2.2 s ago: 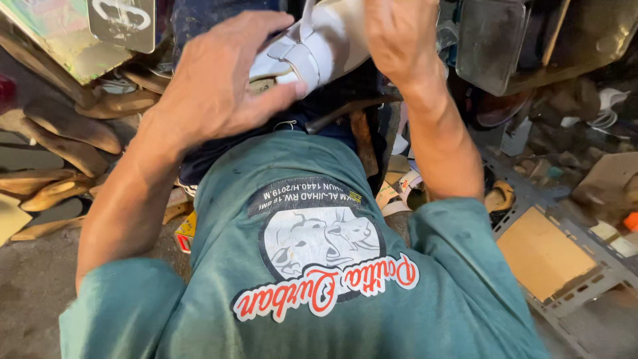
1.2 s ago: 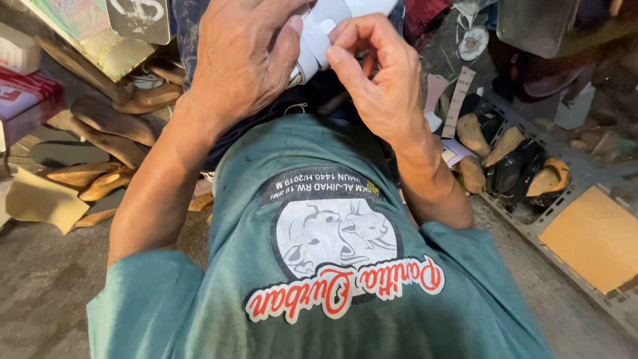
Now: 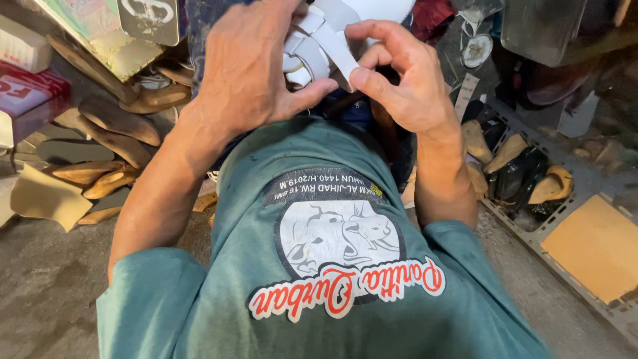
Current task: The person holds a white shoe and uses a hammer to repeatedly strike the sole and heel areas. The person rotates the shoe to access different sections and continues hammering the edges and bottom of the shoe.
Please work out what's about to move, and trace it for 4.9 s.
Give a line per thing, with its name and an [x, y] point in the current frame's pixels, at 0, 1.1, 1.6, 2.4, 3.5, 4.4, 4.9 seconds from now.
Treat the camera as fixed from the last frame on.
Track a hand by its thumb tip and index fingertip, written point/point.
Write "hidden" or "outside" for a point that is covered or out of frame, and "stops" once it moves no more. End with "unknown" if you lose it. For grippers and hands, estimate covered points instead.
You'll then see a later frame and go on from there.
white sneaker with velcro straps: [324, 38] [317, 20] [320, 24] [318, 28] [317, 21] [316, 31] [317, 30]
left hand: [328, 86]/[297, 19] [324, 64]/outside [312, 29]/[287, 12] [323, 75]/outside [310, 81]/outside [299, 85]/[283, 17] [300, 82]/[284, 18]
right hand: [348, 75]/[351, 36] [370, 7]/[364, 19] [344, 56]/[363, 11] [353, 56]/[368, 39] [368, 85]/[361, 64] [318, 74]/[314, 78] [324, 78]/[325, 85]

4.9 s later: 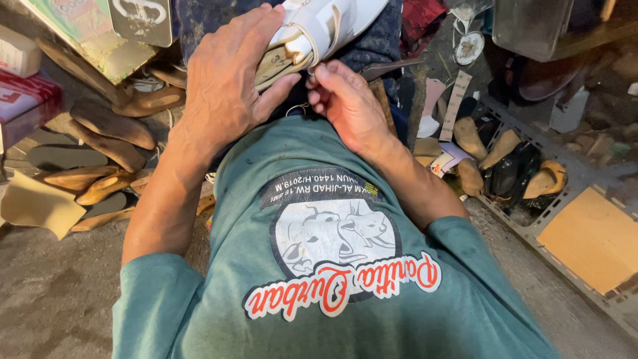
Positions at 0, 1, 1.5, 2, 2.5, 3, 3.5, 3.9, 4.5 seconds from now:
white sneaker with velcro straps: [314, 30] [305, 18] [306, 12] [316, 11] [305, 18] [314, 18] [305, 15] [302, 16] [309, 17]
left hand: [299, 81]/[282, 18] [267, 1]/[250, 3] [297, 58]/outside [316, 66]/outside [312, 66]/outside [312, 81]/outside [294, 38]/[269, 20] [288, 33]/[267, 22] [310, 60]/[277, 10]
right hand: [322, 78]/[323, 85] [326, 46]/[335, 30] [322, 57]/[337, 61] [311, 44]/[333, 48] [322, 58]/[327, 45] [415, 111]/[367, 79] [330, 34]/[335, 5] [321, 33]/[332, 16] [335, 44]/[361, 8]

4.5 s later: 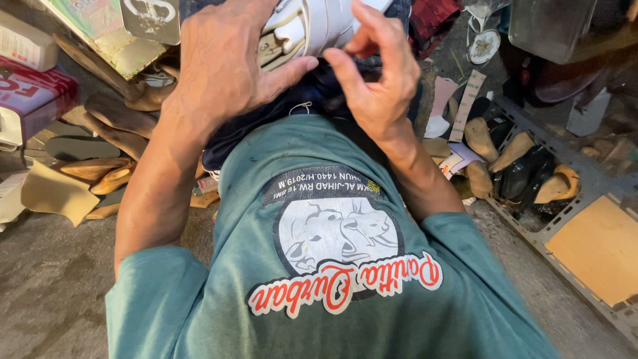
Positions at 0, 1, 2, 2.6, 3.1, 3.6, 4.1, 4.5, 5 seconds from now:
white sneaker with velcro straps: [311, 25] [322, 31] [325, 33] [332, 52] [306, 40] [326, 97] [347, 109] [356, 122] [341, 117]
left hand: [312, 67]/[279, 17] [309, 88]/outside [310, 88]/outside [301, 91]/[330, 58] [274, 106]/[220, 32] [245, 102]/[260, 115] [255, 129]/[265, 125] [237, 165]/[243, 160] [270, 175]/[163, 131]
right hand: [336, 53]/[362, 19] [404, 87]/[411, 82] unknown

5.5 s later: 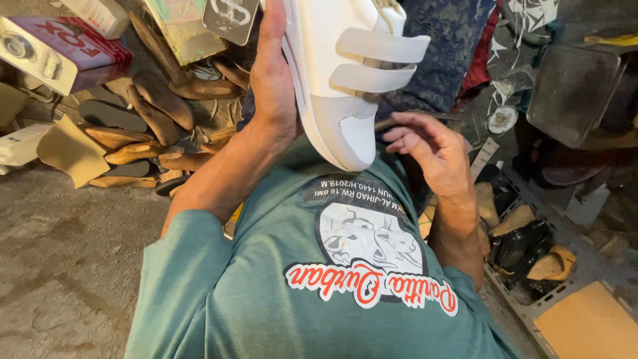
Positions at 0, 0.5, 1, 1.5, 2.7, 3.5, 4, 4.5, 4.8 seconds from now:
white sneaker with velcro straps: [344, 65] [302, 50] [257, 37] [361, 38] [416, 14] [435, 10] stops
cobbler's hammer with wooden handle: [404, 124] [404, 124] [404, 124] hidden [530, 116] [617, 135] [505, 131] [490, 125] [492, 118]
left hand: [276, 11]/outside [233, 4]/[267, 3] [191, 8]/outside [304, 67]/[340, 54] [454, 63]/[465, 13] [463, 61]/[476, 6] [490, 63]/[480, 20] stops
right hand: [406, 141]/[396, 122] [420, 123]/[411, 109] [422, 122]/[410, 107] [399, 123]/[456, 72] [511, 122]/[512, 112] [599, 148]/[598, 106] [481, 131]/[492, 128] [476, 125]/[470, 122] [476, 118]/[475, 113]

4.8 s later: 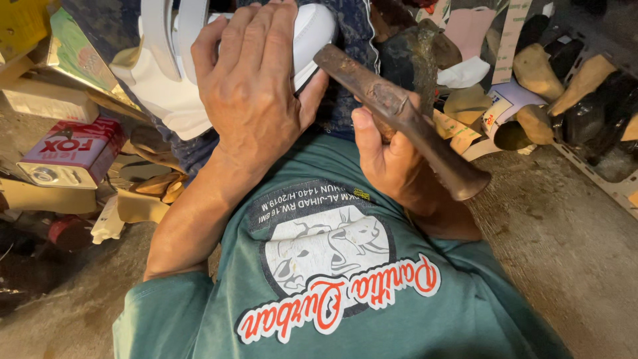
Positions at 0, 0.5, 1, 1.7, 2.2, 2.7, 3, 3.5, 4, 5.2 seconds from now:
cobbler's hammer with wooden handle: [391, 105] [402, 107] [444, 69] [453, 78] [472, 60] outside [478, 21] [460, 4] [428, 66] [381, 113]
left hand: [335, 65]/[289, 7] [335, 63]/[291, 11] [334, 60]/[291, 9] [337, 71]/[297, 23] [341, 75]/[299, 24] [341, 79]/[303, 30] [341, 79]/[302, 29] [340, 75]/[303, 27] [338, 67]/[298, 21] [333, 72]/[296, 15]
right hand: [364, 122]/[370, 104] [370, 121]/[379, 105] [414, 77]/[423, 72] [407, 88]/[415, 59] [401, 69]/[409, 27] [435, 22]/[443, 79] [431, 51]/[451, 21] [434, 20]/[417, 58] [403, 86]/[422, 78] [366, 112]/[374, 96]

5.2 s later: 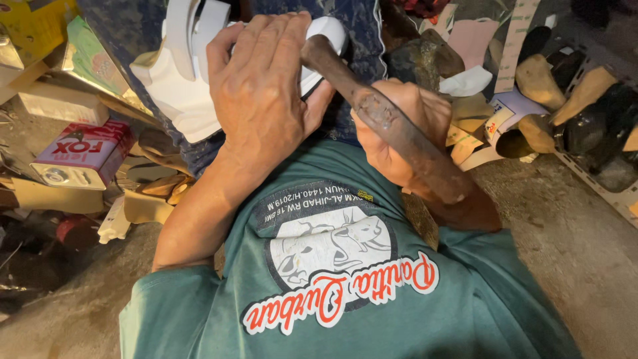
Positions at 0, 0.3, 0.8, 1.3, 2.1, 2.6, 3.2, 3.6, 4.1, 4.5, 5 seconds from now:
cobbler's hammer with wooden handle: [384, 115] [430, 76] [444, 57] [470, 15] [446, 77] [437, 75] [428, 80] [468, 31] [464, 12] [457, 24] [393, 86]
left hand: [340, 76]/[307, 24] [345, 66]/[308, 25] [344, 67]/[308, 25] [346, 71]/[312, 29] [343, 73]/[310, 27] [346, 75]/[311, 28] [347, 78]/[311, 33] [348, 73]/[314, 32] [349, 77]/[316, 33] [348, 74]/[315, 32] [345, 75]/[311, 23]
right hand: [370, 113]/[377, 98] [398, 94]/[405, 96] [411, 75]/[402, 88] [430, 36]/[418, 70] [396, 83]/[407, 66] [395, 83]/[406, 65] [409, 88]/[412, 66] [432, 56]/[422, 67] [416, 46]/[422, 41] [428, 42]/[417, 76] [375, 89]/[385, 70]

